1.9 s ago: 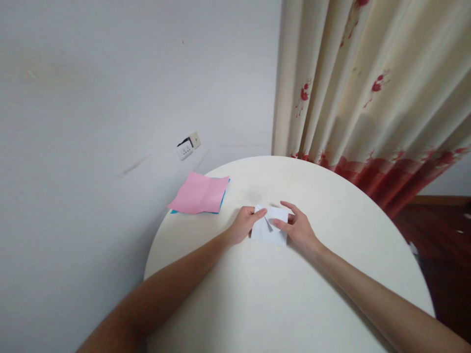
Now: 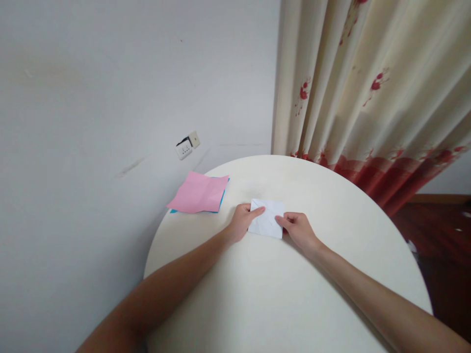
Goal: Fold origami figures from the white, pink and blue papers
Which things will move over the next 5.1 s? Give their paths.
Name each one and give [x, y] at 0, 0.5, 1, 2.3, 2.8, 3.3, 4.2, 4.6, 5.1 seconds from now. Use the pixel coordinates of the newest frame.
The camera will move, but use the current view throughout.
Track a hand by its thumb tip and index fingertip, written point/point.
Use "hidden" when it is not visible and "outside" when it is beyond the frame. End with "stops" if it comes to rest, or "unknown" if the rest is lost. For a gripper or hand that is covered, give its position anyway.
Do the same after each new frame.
white folded origami paper: [266, 219] [270, 224] [269, 224] [276, 221] [277, 219] [279, 216] [279, 216] [277, 218] [276, 220]
left hand: [267, 209]/[267, 211] [273, 216]/[271, 216] [264, 206]/[265, 212] [271, 213]/[266, 206] [271, 214]/[262, 208] [270, 215]/[266, 204] [270, 215]/[267, 205] [269, 215]/[270, 209] [268, 214]/[273, 203]
right hand: [274, 216]/[279, 228] [272, 220]/[272, 223] [274, 219]/[274, 226] [281, 212]/[283, 218] [283, 210]/[284, 217] [286, 207]/[286, 214] [287, 207]/[286, 213] [284, 208]/[284, 215] [281, 210]/[283, 218]

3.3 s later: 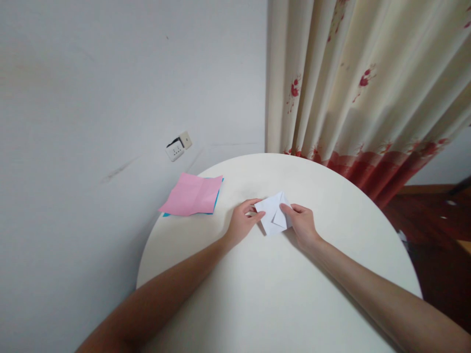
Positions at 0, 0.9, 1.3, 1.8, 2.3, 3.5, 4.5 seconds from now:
white folded origami paper: [274, 214] [274, 214] [272, 215] [271, 218] [272, 218] [266, 215] [264, 220]
left hand: [265, 213]/[261, 202] [264, 213]/[262, 203] [264, 213]/[265, 207] [263, 213]/[268, 201] [266, 212]/[268, 211] [264, 208]/[264, 213] [256, 202]/[258, 209]
right hand: [280, 204]/[281, 211] [281, 204]/[281, 210] [279, 205]/[279, 212] [276, 208]/[278, 215] [275, 208]/[277, 216] [266, 222]/[265, 222] [265, 227]/[263, 228]

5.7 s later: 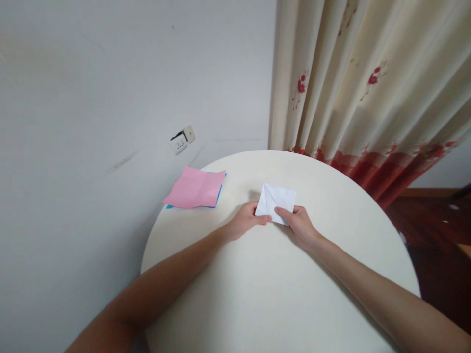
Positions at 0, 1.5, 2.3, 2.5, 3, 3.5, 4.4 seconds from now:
white folded origami paper: [276, 203] [267, 213] [270, 207] stops
left hand: [272, 219]/[273, 210] [266, 205]/[266, 210] [263, 202]/[266, 204] [263, 203]/[266, 204] [263, 202]/[265, 201] [263, 203]/[260, 195] [265, 208]/[267, 198]
right hand: [275, 209]/[272, 211] [269, 217]/[268, 219] [274, 210]/[272, 211] stops

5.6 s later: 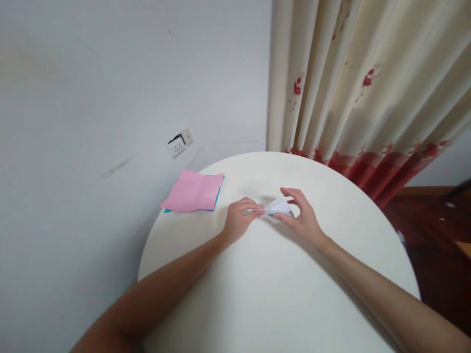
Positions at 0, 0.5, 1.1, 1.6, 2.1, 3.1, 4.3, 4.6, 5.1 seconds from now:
white folded origami paper: [276, 208] [271, 216] [269, 212] [270, 217] [279, 215] [273, 201] [278, 216] stops
left hand: [265, 212]/[264, 211] [269, 216]/[268, 215] [259, 205]/[258, 206] [262, 206]/[261, 208] [265, 215]/[269, 208] [260, 204]/[260, 213] [267, 213]/[265, 218] [267, 212]/[266, 211] [260, 207]/[262, 204]
right hand: [274, 216]/[279, 192] [272, 216]/[271, 218] [288, 203]/[287, 207] [273, 215]/[275, 205] [282, 208]/[281, 200] [281, 204]/[280, 198] [279, 211]/[277, 211] [279, 212]/[276, 211] [283, 211]/[274, 208]

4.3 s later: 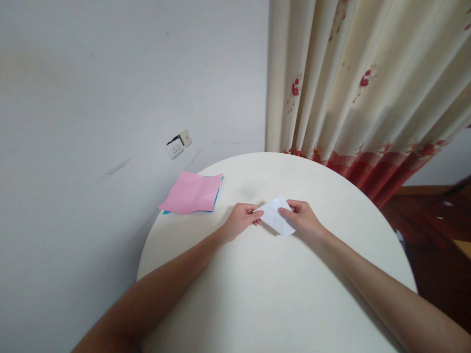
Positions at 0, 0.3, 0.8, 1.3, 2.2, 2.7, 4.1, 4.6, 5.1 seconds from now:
white folded origami paper: [277, 216] [277, 217] [277, 219] [273, 218] [268, 224] [267, 232] [271, 213] [273, 213] [275, 217]
left hand: [266, 212]/[265, 218] [267, 211]/[266, 211] [260, 207]/[261, 204] [263, 209]/[261, 207] [271, 215]/[274, 216] [255, 196]/[262, 198] [269, 211]/[269, 222] [274, 216]/[272, 222] [277, 223]/[274, 230]
right hand: [278, 210]/[277, 210] [278, 211]/[275, 210] [283, 211]/[273, 208] [278, 208]/[274, 199] [266, 225]/[267, 230] [263, 235]/[266, 238] [271, 215]/[272, 221] [272, 212]/[272, 219] [272, 212]/[269, 217]

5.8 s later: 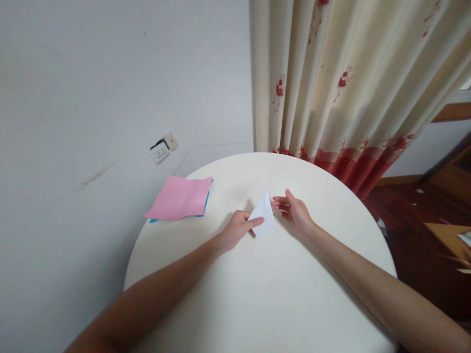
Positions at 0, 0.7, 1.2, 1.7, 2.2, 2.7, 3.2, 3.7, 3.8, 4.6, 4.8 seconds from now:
left hand: [265, 220]/[265, 226] [267, 225]/[257, 196] [251, 206]/[252, 215] [249, 206]/[248, 198] [252, 208]/[252, 195] [254, 210]/[255, 200] [255, 209]/[253, 209] [254, 208]/[253, 209] [257, 211]/[256, 208] [253, 224]/[257, 213] [252, 221]/[255, 218]
right hand: [284, 190]/[273, 200] [266, 208]/[268, 216] [259, 217]/[277, 189] [271, 210]/[274, 191] [275, 205]/[271, 197] [276, 205]/[270, 198] [275, 205]/[274, 205] [275, 204]/[273, 207] [275, 204]/[275, 209] [285, 217]/[277, 211] [289, 222]/[278, 212]

